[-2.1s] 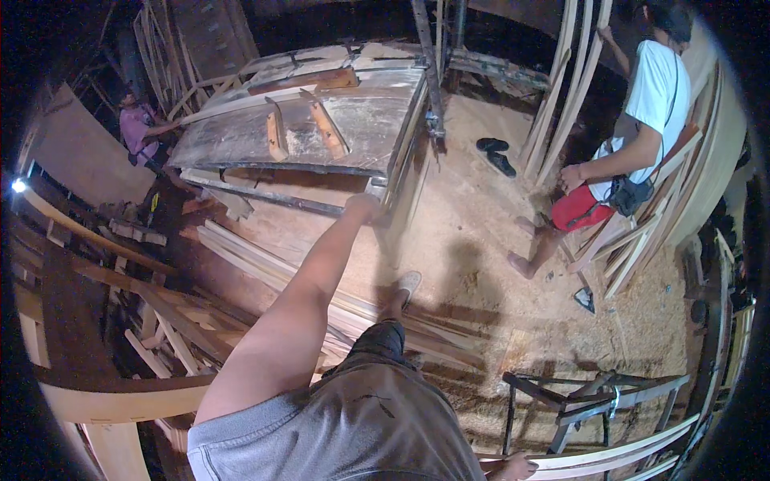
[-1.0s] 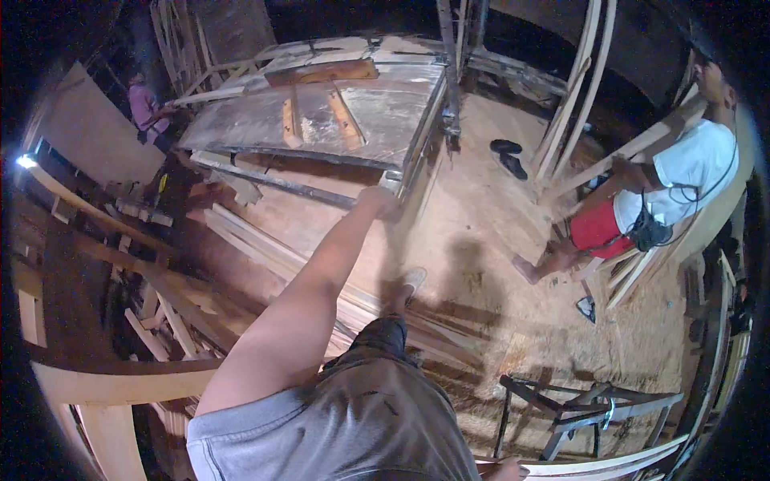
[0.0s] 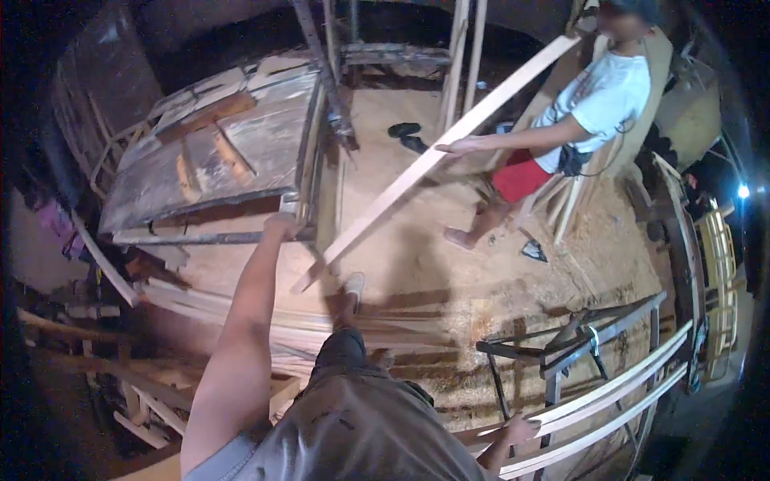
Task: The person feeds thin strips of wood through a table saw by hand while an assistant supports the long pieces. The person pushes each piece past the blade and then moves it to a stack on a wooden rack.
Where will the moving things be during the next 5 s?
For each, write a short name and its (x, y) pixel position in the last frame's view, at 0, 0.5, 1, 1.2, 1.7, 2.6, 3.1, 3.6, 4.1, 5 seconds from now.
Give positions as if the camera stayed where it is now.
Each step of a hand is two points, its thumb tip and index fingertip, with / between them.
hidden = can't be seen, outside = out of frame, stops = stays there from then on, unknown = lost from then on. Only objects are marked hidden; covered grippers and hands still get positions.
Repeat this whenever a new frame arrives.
left hand: (304, 225)/(290, 226) (302, 228)/(290, 226) (304, 225)/(288, 224) (297, 225)/(284, 224) (299, 224)/(284, 223) (352, 342)/(340, 338) (343, 333)/(326, 334) (350, 336)/(334, 335) stops

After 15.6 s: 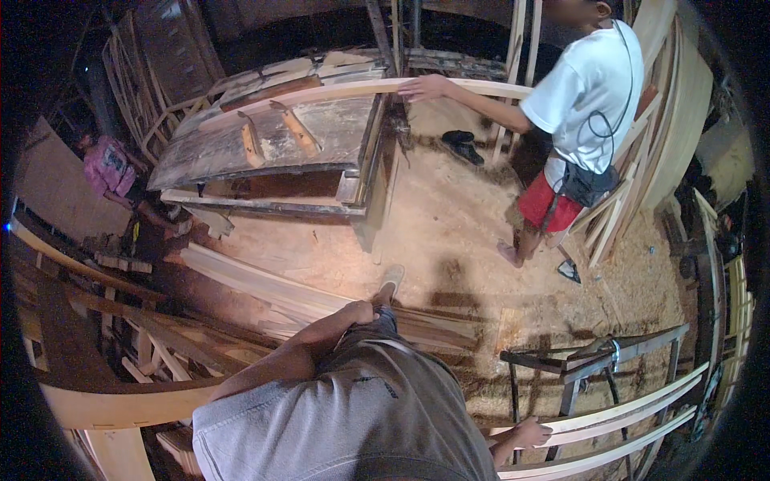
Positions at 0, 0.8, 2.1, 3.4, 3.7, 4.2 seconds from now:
left hand: (379, 317)/(368, 314) (378, 317)/(368, 312) (349, 192)/(346, 189) (352, 192)/(349, 190) stops

